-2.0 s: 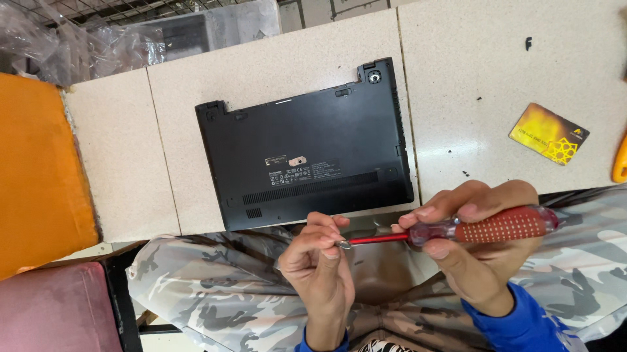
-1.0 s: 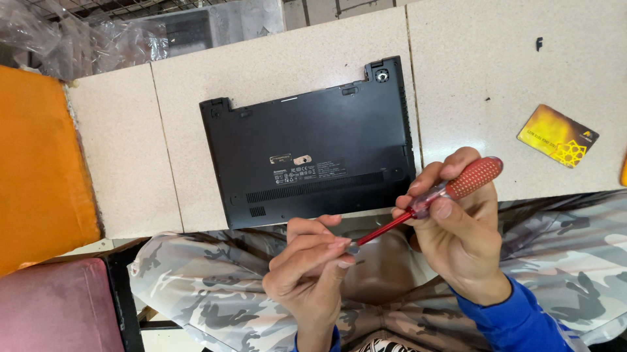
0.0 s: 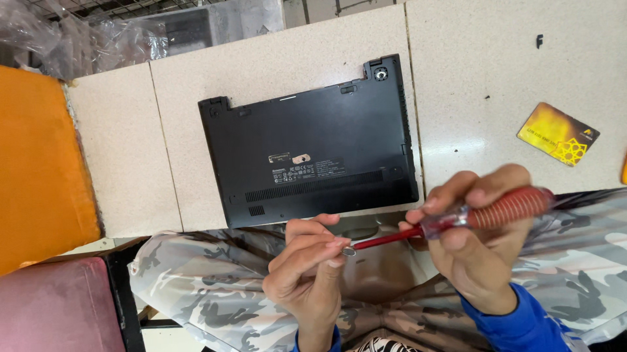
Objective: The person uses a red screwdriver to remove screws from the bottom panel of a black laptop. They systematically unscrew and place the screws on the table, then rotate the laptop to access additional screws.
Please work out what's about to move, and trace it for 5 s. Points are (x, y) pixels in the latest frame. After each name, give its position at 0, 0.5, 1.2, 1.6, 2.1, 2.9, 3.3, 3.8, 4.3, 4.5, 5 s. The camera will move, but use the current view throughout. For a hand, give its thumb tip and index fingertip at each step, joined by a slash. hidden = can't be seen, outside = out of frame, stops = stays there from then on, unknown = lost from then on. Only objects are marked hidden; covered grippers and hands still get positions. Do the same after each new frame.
red screwdriver: (460, 219) (438, 202) (446, 225) (431, 229) (418, 234) (429, 237) (435, 231) (523, 186) (475, 176) (469, 175) (446, 176)
left hand: (344, 256)/(343, 249) (336, 265)/(341, 253) (333, 285)/(341, 271) (324, 293)/(321, 282) (310, 300)/(312, 284) (314, 275)/(318, 265) (322, 271)/(325, 250) (349, 213)/(351, 204) (349, 208)/(352, 199) (348, 208)/(351, 199) (356, 203)/(358, 194)
right hand: (449, 233)/(476, 202) (436, 209)/(446, 184) (444, 241)/(460, 210) (433, 241)/(446, 210) (423, 246)/(433, 217) (429, 249)/(448, 219) (435, 245)/(452, 215) (507, 178)/(546, 171) (453, 171)/(496, 163) (447, 171)/(488, 161) (411, 170)/(450, 161)

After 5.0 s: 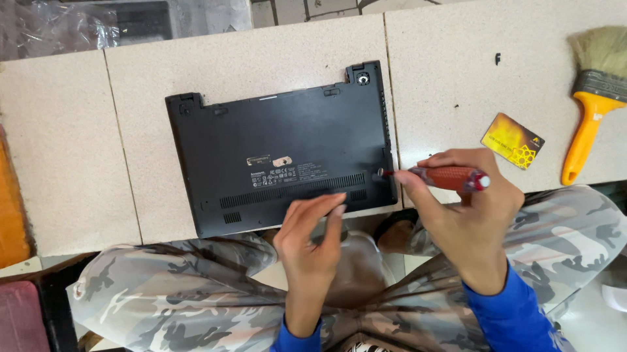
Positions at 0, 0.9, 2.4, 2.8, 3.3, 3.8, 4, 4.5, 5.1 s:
red screwdriver: (433, 176) (418, 173) (420, 170) (419, 179) (427, 168) (419, 168) (413, 162) (477, 150) (441, 164)
left hand: (343, 205)/(345, 195) (386, 182)/(417, 171) (405, 179)/(417, 174) (405, 179)/(420, 179) (404, 176)/(418, 167) (396, 178)/(413, 157) (398, 175)/(410, 152) (369, 175)/(379, 168) (374, 181)/(379, 168)
right hand: (399, 171)/(437, 162) (383, 183)/(431, 156) (402, 192)/(412, 151) (398, 195)/(404, 157) (390, 176)/(417, 157) (384, 180)/(418, 154) (399, 179)/(413, 139) (494, 148)/(515, 120) (453, 165)/(476, 143)

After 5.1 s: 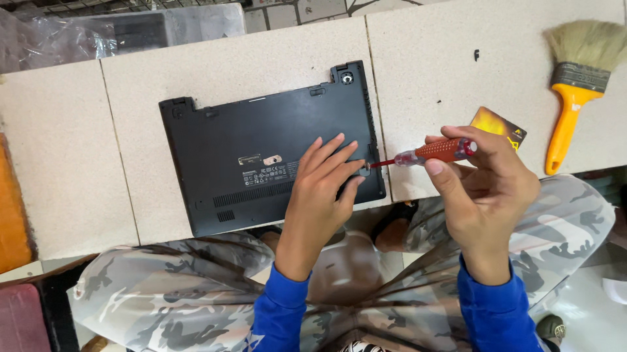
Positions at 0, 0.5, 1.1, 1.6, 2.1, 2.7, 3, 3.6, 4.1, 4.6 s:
red screwdriver: (419, 155) (410, 162) (450, 158) (446, 159) (441, 163) (442, 163) (443, 164) (440, 193) (415, 179) (404, 179)
left hand: (360, 177)/(364, 163) (360, 177)/(364, 164) (371, 175)/(370, 163) (351, 188)/(351, 191) (342, 193)/(347, 193) (345, 195)/(347, 197) (344, 195)/(345, 198) (340, 204)/(340, 208) (328, 205)/(332, 209) (315, 202)/(317, 205)
right hand: (431, 156)/(451, 134) (418, 167)/(435, 141) (472, 156)/(496, 131) (476, 156)/(479, 130) (473, 161)/(482, 133) (475, 163)/(481, 133) (474, 167)/(482, 132) (474, 205)/(486, 163) (437, 178)/(450, 150) (424, 172)/(444, 139)

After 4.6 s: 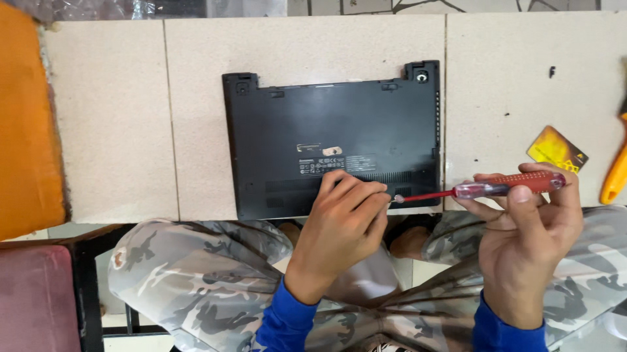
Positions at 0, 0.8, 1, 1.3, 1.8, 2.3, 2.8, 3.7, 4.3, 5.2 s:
red screwdriver: (484, 189) (440, 152) (423, 141) (398, 93) (404, 71) (455, 223) (423, 253) (374, 280) (337, 283) (384, 244)
black laptop: (334, 147) (334, 147) (329, 150) (306, 150) (328, 145) (363, 141) (367, 144) (367, 144) (367, 144) (327, 131)
left hand: (384, 200)/(387, 203) (257, 103)/(237, 51) (249, 115)/(234, 83) (232, 159)/(199, 138) (294, 242)/(234, 194) (355, 247)/(295, 215) (329, 249)/(307, 223) (331, 248)/(310, 222) (324, 252)/(312, 237) (359, 233)/(334, 223)
right hand: (517, 184)/(534, 153) (471, 145)/(467, 126) (453, 137)/(450, 119) (428, 77)/(422, 62) (438, 49)/(426, 36) (485, 221)/(480, 196) (454, 262)/(468, 240) (383, 296)/(410, 276) (321, 288)/(353, 275) (371, 246)/(388, 226)

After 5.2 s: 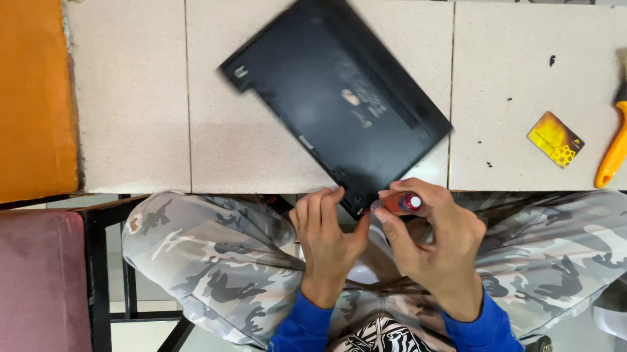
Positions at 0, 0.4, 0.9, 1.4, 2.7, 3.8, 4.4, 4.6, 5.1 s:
red screwdriver: (394, 203) (398, 171) (468, 114) (467, 118) (466, 137) (521, 121) (594, 192) (587, 192) (572, 198)
black laptop: (338, 103) (306, 87) (324, 61) (321, 66) stops
left hand: (365, 205)/(342, 194) (381, 191)/(348, 172) (420, 160)/(382, 141) (431, 135)/(442, 123) (449, 146)/(456, 149) (398, 133)/(411, 114) (485, 162)/(508, 154) (474, 159)/(498, 163) (491, 185)/(490, 186)
right hand: (381, 206)/(398, 186) (383, 175)/(401, 155) (443, 122)/(475, 104) (438, 133)/(461, 95) (457, 140)/(473, 119) (521, 117)/(555, 82) outside outside outside/(625, 177)

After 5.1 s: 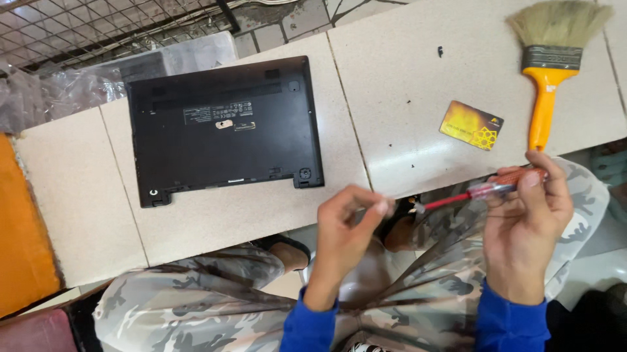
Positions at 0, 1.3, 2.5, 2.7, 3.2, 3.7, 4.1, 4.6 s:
red screwdriver: (486, 189) (440, 238) (409, 199) (408, 195) (381, 190) (307, 196) (260, 212) (222, 231)
black laptop: (225, 127) (225, 127) (225, 127) (228, 128) (245, 148) (246, 156) (236, 159) (236, 159)
small black screw: (391, 203) (334, 237) (345, 232) (346, 224) (322, 216) (247, 227) (205, 245) hidden
left hand: (383, 204)/(385, 204) (336, 240)/(316, 241) (220, 198)/(179, 185) (192, 193)/(122, 165) (213, 230)/(169, 217) (211, 250)/(177, 228) (113, 227)/(115, 210) (120, 221)/(126, 213)
right hand: (529, 172)/(532, 155) (468, 253)/(510, 225) (424, 190)/(430, 173) (423, 188)/(430, 171) (393, 180)/(405, 165) (310, 190)/(334, 167) (263, 207)/(285, 183) (222, 229)/(241, 205)

